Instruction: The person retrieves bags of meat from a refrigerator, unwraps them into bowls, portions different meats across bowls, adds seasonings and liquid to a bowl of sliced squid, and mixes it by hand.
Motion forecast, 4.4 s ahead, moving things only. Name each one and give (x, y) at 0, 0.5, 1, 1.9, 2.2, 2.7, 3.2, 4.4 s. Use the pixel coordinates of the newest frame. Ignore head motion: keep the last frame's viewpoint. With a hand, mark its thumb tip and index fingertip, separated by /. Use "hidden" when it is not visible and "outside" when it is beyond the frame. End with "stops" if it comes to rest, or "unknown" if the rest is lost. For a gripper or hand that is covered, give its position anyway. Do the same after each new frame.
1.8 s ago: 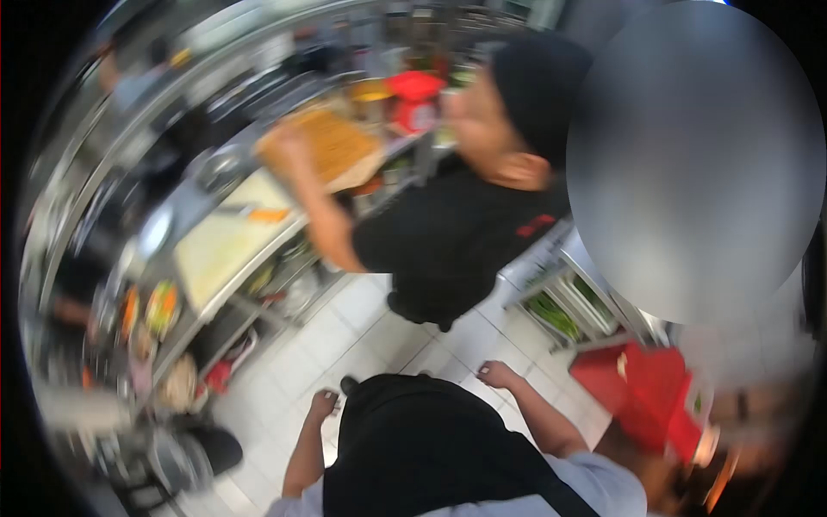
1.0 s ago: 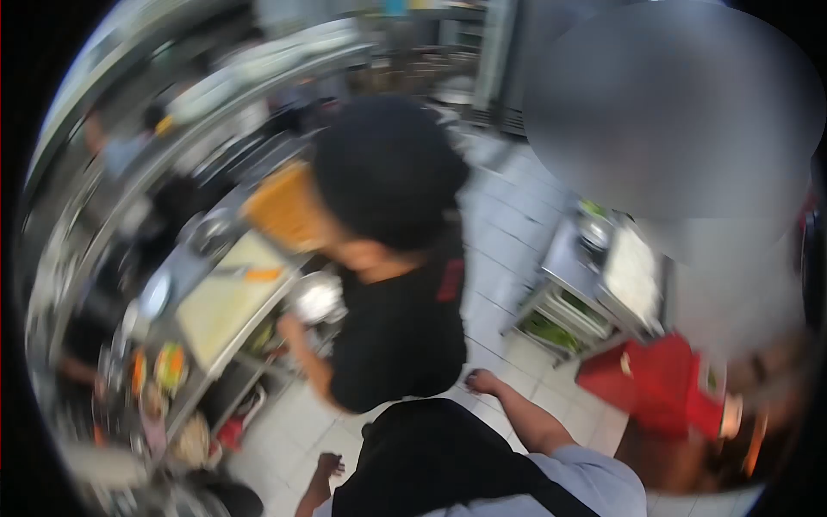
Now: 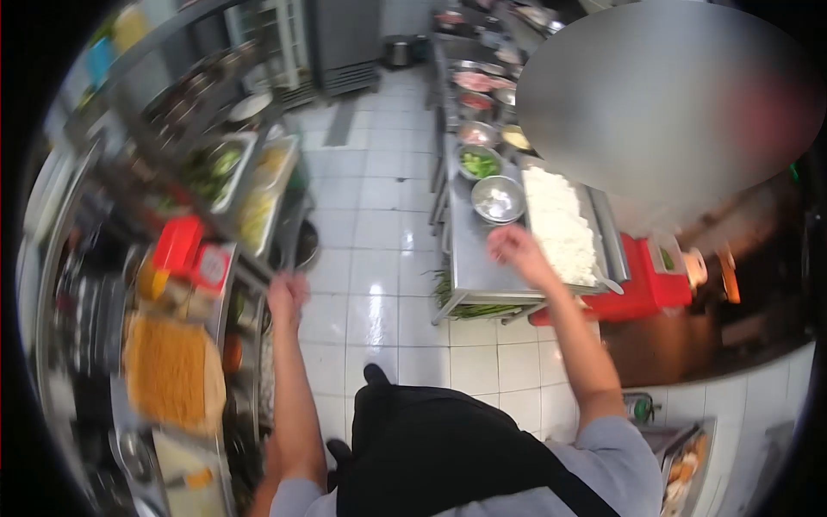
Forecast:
shallow steel mixing bowl: hidden (466, 66) (466, 66) (466, 66) (466, 66) (470, 40) (463, 54) (448, 44)
left hand: (283, 262)/(291, 259) (403, 127)/(403, 123) (323, 109)/(324, 111) (356, 97)/(356, 102) (425, 61)/(425, 66) (462, 39)/(465, 41) (458, 52)/(461, 53) (438, 44)/(439, 47)
right hand: (499, 241)/(494, 239) (483, 211)/(491, 204) (431, 128)/(434, 127) (508, 8)/(511, 6) (485, 16)/(488, 17) (446, 63)/(449, 66) (457, 68)/(464, 70) (505, 94)/(509, 94)

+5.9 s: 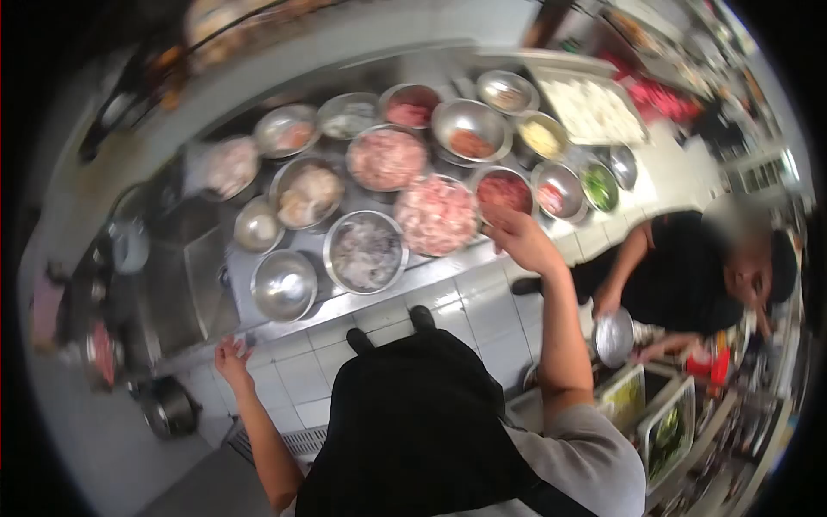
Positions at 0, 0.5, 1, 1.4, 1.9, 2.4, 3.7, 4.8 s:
right hand: (489, 232)/(480, 212) (254, 437)/(242, 431) (208, 436)/(209, 435) (193, 420)/(197, 421) (193, 457)/(198, 458) (191, 459)/(193, 458) (241, 442)/(245, 441) (261, 445)/(264, 445)

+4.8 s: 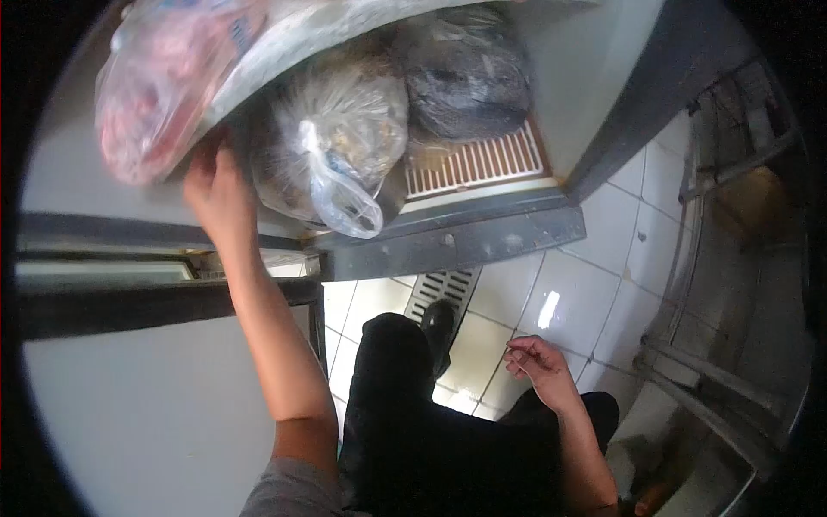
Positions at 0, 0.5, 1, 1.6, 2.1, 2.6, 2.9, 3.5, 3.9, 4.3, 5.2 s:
knotted clear bag of greyish seafood: (329, 140) (329, 140) (276, 181) (311, 181) (308, 188) (313, 197) (226, 175) hidden hidden hidden hidden
small steel container: hidden (360, 223) (360, 223) (421, 205) (422, 207) (422, 207) hidden hidden hidden hidden hidden
clear outer plastic bag: hidden hidden hidden (255, 171) (317, 132) (247, 257) (201, 388) hidden hidden hidden hidden
thin inner plastic meat bag: hidden hidden hidden (251, 168) (249, 214) (251, 270) (220, 394) hidden hidden hidden hidden
left hand: (223, 136)/(225, 124) (254, 72)/(250, 57) (293, 239)/(247, 222) (397, 242)/(336, 211) (264, 75)/(251, 66) (186, 240)/(186, 223) (124, 384)/(132, 338) unknown
right hand: (518, 352)/(512, 344) (453, 302)/(446, 280) (301, 156)/(309, 125) (366, 120)/(383, 89) (395, 131)/(395, 105) (393, 129)/(393, 95) (414, 134)/(411, 71) unknown

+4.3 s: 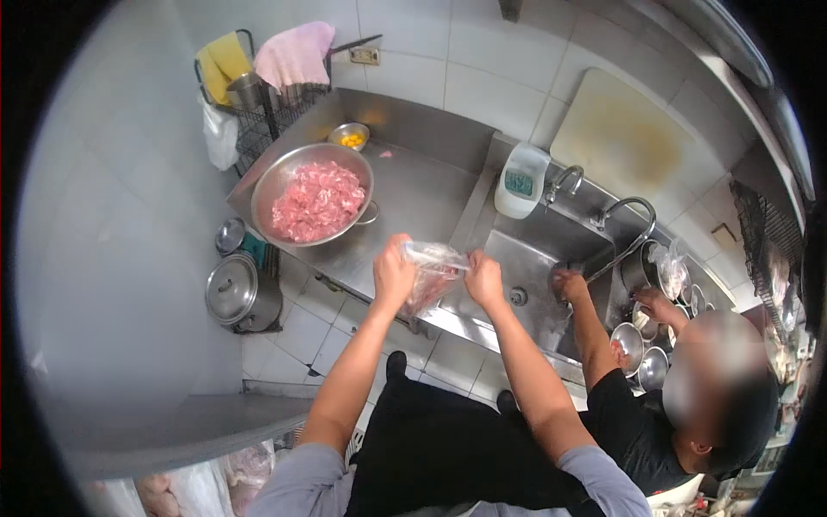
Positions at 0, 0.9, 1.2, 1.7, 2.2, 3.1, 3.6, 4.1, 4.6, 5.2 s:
clear outer plastic bag: (432, 274) (384, 252) (387, 243) (415, 262) (405, 270) (413, 255) (401, 250) stops
thin inner plastic meat bag: (430, 284) (380, 257) (384, 250) (426, 256) (414, 268) (437, 219) (452, 193) (445, 238) (471, 253) (549, 325)
deep straight-sided steel pot: (247, 92) (247, 92) (247, 92) (247, 92) (247, 92) (247, 92) (247, 92) (249, 85) (249, 90) (510, 231)
left hand: (404, 253)/(405, 237) (402, 232)/(404, 228) (399, 228)/(400, 230) (400, 245)/(394, 252) (404, 241)/(409, 247) (396, 254)/(396, 253) (340, 209)/(342, 196) (248, 85)/(240, 88) (229, 125)/(225, 117) (484, 211)/(492, 238)
right hand: (470, 260)/(473, 259) (401, 254)/(407, 250) (398, 239)/(411, 237) (452, 217)/(448, 220) (406, 237)/(423, 237) (452, 211)/(456, 205) (469, 185)/(468, 177) (458, 231)/(467, 221) (488, 251)/(492, 237) (567, 330)/(575, 311)

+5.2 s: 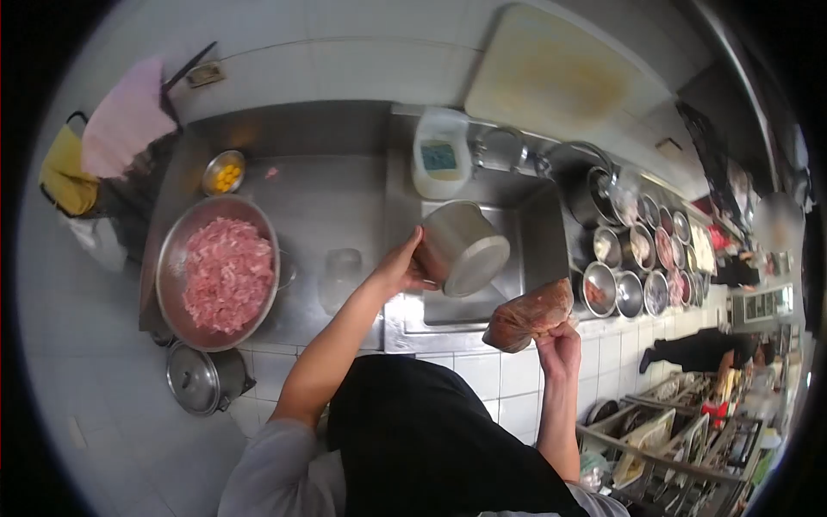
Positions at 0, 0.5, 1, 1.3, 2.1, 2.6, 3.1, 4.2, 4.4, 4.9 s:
thin inner plastic meat bag: (527, 317) (500, 316) (359, 232) (314, 232) (331, 224) (328, 210) (315, 202) (296, 215) (302, 215) (311, 213)
deep straight-sided steel pot: (461, 248) (347, 218) (326, 234) stops
left hand: (418, 227)/(434, 244) (356, 248)/(342, 245) (348, 269)/(342, 234) (309, 209)/(312, 215) (332, 187)/(326, 203) (297, 178)/(293, 178) (311, 165)/(303, 161) (291, 202)/(289, 185) (294, 203)/(294, 190) (307, 258)/(302, 246)
right hand: (552, 326)/(552, 299) (523, 326)/(518, 299) (362, 242)/(362, 229) (329, 217)/(324, 205) (353, 184)/(359, 177) (364, 203)/(359, 196) (349, 157)/(328, 174) (298, 179)/(298, 176) (311, 190)/(312, 187) (335, 167)/(336, 170)

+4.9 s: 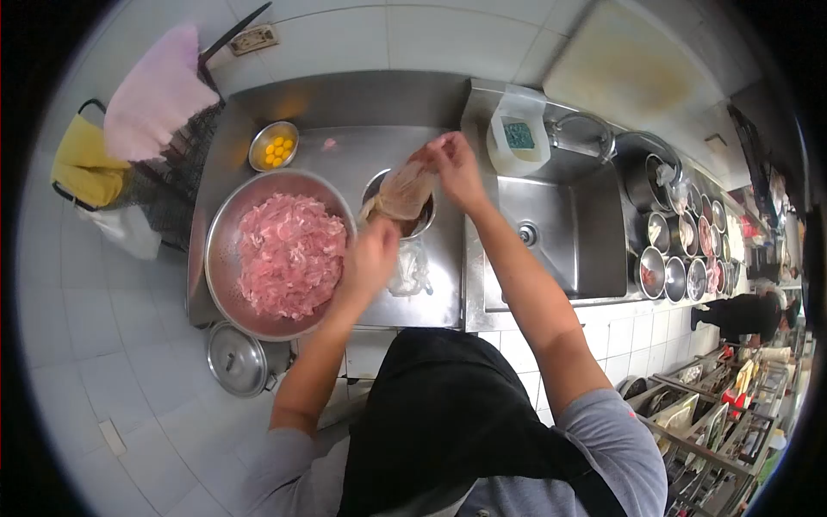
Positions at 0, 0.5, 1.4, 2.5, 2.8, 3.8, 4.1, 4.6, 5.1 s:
shallow steel mixing bowl: (675, 278) (675, 278) (675, 278) (598, 277) (418, 321) (423, 260) (413, 285) (400, 310) (635, 272)
clear outer plastic bag: (410, 269) (445, 272) (645, 457) hidden hidden hidden hidden hidden hidden
thin inner plastic meat bag: (404, 191) (452, 234) (645, 457) hidden hidden hidden hidden hidden hidden
deep straight-sided steel pot: (398, 207) (398, 207) (398, 207) (398, 207) (398, 207) (398, 207) (405, 209) (485, 228) (695, 338)
handful of dark red meat slices: hidden hidden hidden hidden hidden (411, 241) (410, 286) (406, 313) (630, 277)
left hand: (398, 238)/(391, 225) (429, 260)/(430, 255) (656, 307)/(652, 303) (579, 274)/(571, 280) (395, 339)/(400, 346) (390, 272)/(393, 279) (378, 301)/(380, 302) (364, 305)/(355, 285) (631, 269)/(625, 261)
right hand: (432, 143)/(432, 146) (492, 230)/(480, 227) (647, 457)/(643, 454) (638, 341)/(637, 336) (435, 247)/(428, 222) (418, 242)/(404, 231) (433, 191)/(442, 183) (537, 241)/(534, 238) (699, 355)/(698, 354)

